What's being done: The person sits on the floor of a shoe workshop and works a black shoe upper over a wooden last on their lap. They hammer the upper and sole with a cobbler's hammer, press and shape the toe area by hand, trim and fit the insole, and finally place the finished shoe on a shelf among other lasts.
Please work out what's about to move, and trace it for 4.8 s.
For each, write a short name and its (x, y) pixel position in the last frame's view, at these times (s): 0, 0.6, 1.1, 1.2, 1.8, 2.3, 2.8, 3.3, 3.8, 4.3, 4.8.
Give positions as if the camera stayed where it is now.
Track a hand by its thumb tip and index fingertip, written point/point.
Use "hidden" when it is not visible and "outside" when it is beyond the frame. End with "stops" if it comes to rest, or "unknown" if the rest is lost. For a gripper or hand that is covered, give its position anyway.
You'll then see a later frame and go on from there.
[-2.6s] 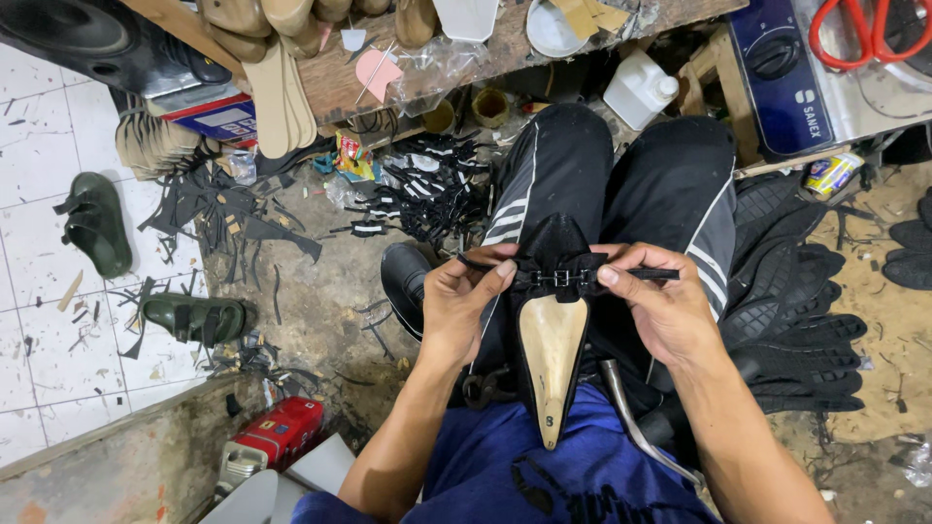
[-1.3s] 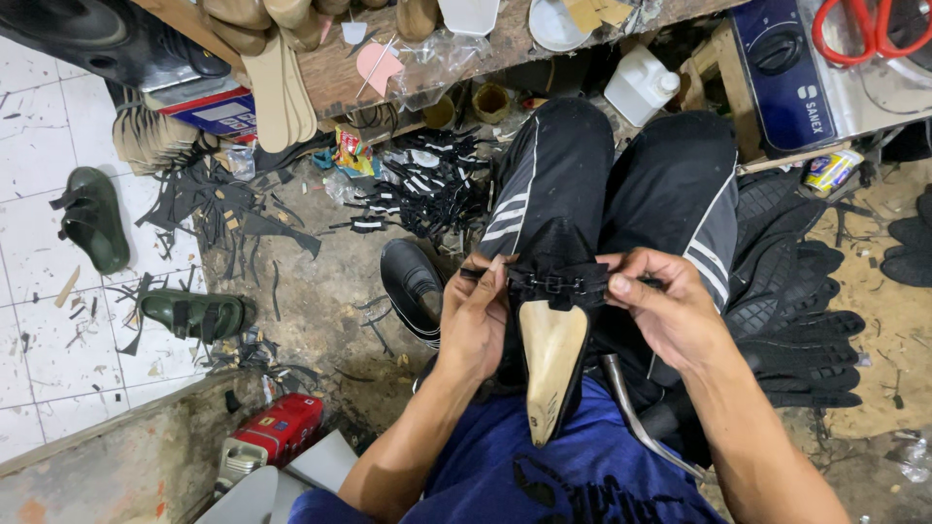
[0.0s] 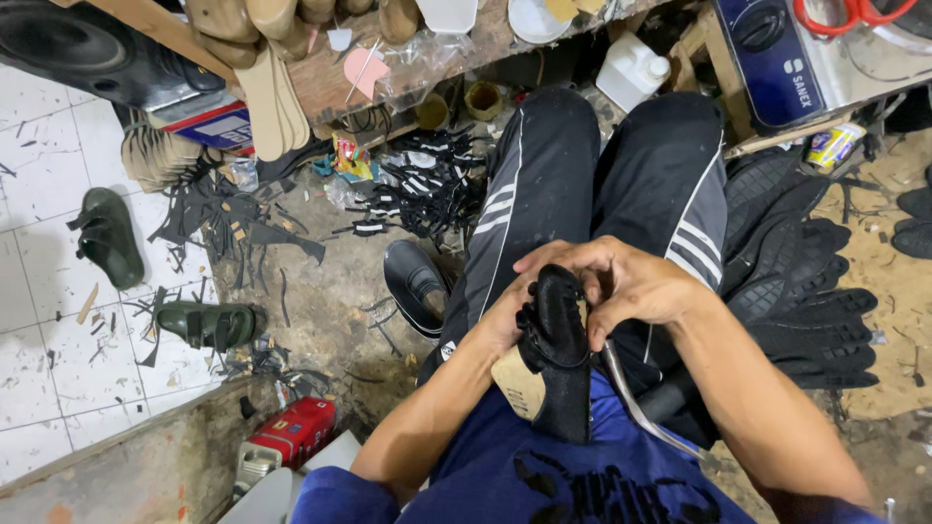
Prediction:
black shoe on wooden last: (553, 354) (589, 296) (632, 334) (632, 337) (627, 367) (688, 246) (609, 123) (615, 129) (612, 131) (599, 136) (602, 134)
cobbler's hammer with black handle: (655, 405) (655, 405) (655, 405) (655, 405) (655, 405) (655, 405) (655, 404) (760, 219) (739, 201) (731, 227) (679, 218)
left hand: (549, 281)/(578, 277) (551, 238)/(553, 240) (595, 291)/(590, 296) (591, 289)/(589, 295) (614, 363)/(643, 300) (633, 309)/(646, 207) (586, 134)/(626, 74) (587, 142)/(624, 83) (593, 137)/(621, 86) (586, 135)/(613, 86) (584, 136)/(618, 78)
right hand: (592, 355)/(535, 293) (609, 223)/(612, 196) (655, 199)/(650, 236) (654, 202)/(651, 238) (648, 288)/(661, 321) (831, 200)/(783, 199) (701, 407)/(668, 372) (694, 215)/(726, 193) (684, 226)/(694, 216) (703, 208)/(699, 211) (656, 248)/(676, 215)

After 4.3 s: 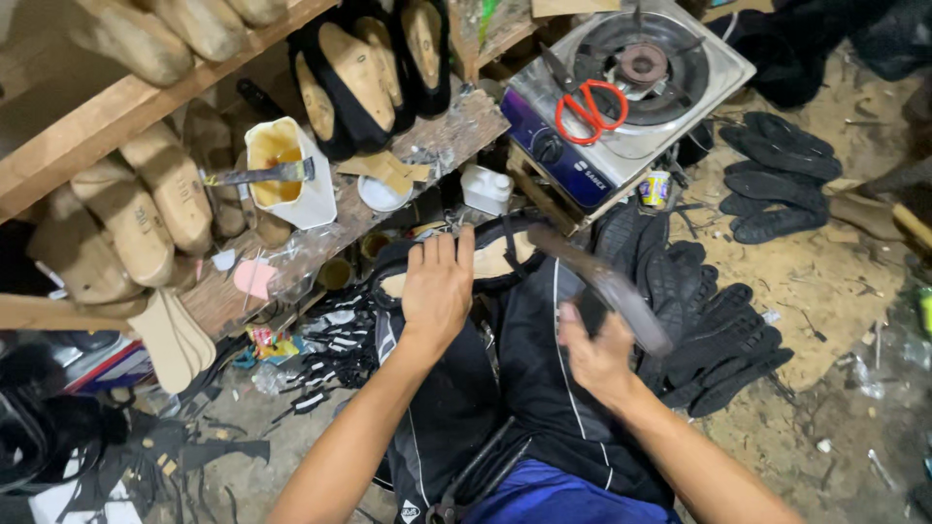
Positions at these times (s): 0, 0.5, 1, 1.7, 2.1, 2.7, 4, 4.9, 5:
black shoe on wooden last: (469, 262) (470, 261) (499, 315) (488, 373) (508, 331) (454, 190) (472, 320) (472, 313) (473, 307)
cobbler's hammer with black handle: (597, 295) (562, 300) (553, 432) stops
tan cardboard strip: hidden hidden hidden hidden hidden hidden (379, 166) (423, 130) (437, 132)
left hand: (459, 264)/(461, 224) (457, 266)/(461, 219) (537, 353)/(521, 274) (403, 335)/(415, 288) (429, 325)/(424, 287) (437, 328)/(413, 300) (415, 303)/(402, 271) (435, 336)/(399, 305) (427, 319)/(397, 296)
right hand: (567, 291)/(567, 294) (551, 334)/(554, 301) (569, 436)/(588, 368) (525, 454)/(556, 405) (535, 408)/(573, 357) (548, 225)/(467, 238) (416, 187)/(400, 180) (451, 124)/(456, 115) (461, 120)/(471, 96)

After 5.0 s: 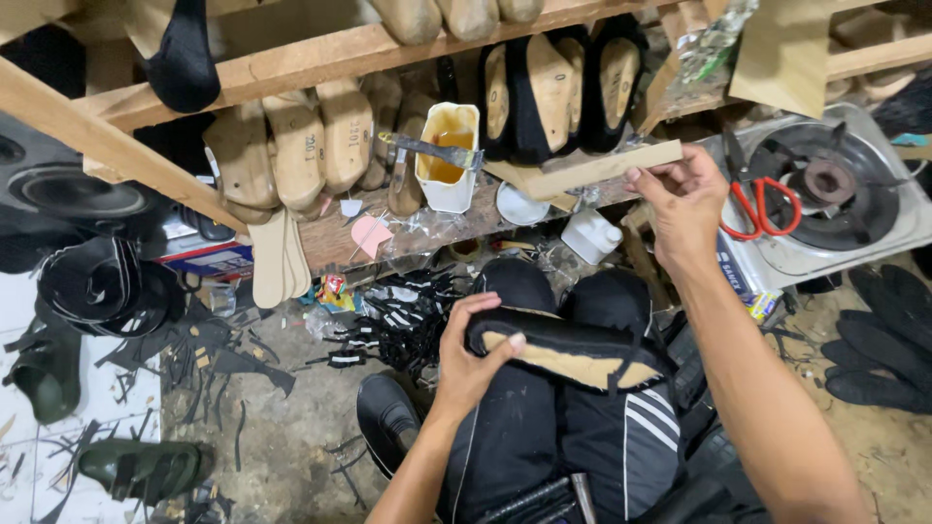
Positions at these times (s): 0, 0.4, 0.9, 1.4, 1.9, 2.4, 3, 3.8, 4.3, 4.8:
black shoe on wooden last: (568, 349) (572, 299) (550, 302) (561, 296) (585, 295) (579, 295) (579, 293) (587, 289) (587, 298) (595, 297)
cobbler's hammer with black handle: (612, 507) (612, 507) (612, 507) outside outside (776, 428) (733, 349) (632, 367) (900, 356) (728, 348)
tan cardboard strip: (603, 170) (640, 256) (551, 304) (567, 298) (588, 294) (583, 295) (585, 293) (592, 290) (606, 297) (611, 299)
left hand: (518, 341)/(498, 307) (511, 286)/(504, 271) (507, 291)/(504, 270) (507, 289)/(491, 265) (530, 283)/(510, 259) (523, 283)/(504, 263) (522, 280)/(506, 259) (504, 270)/(511, 258) (586, 311)/(608, 255) (578, 292)/(615, 252)
right hand: (633, 168)/(654, 151) (647, 265)/(641, 211) (544, 310)/(535, 292) outside/(637, 471) (830, 514)/(805, 462) (667, 398)/(663, 389) (684, 362)/(695, 369) (588, 363)/(593, 356) (790, 392)/(804, 373) (694, 372)/(706, 355)

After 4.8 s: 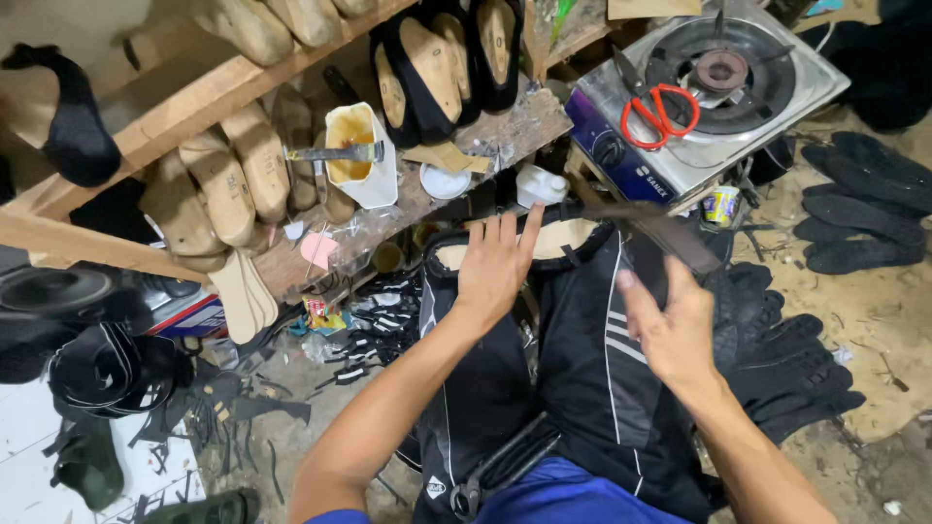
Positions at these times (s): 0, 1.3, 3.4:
cobbler's hammer with black handle: (648, 250) (495, 293) hidden
left hand: (515, 244)/(534, 196) (490, 279)/(452, 230) unknown
right hand: (627, 282)/(638, 264) (497, 310)/(509, 292) (615, 318)/(616, 329)

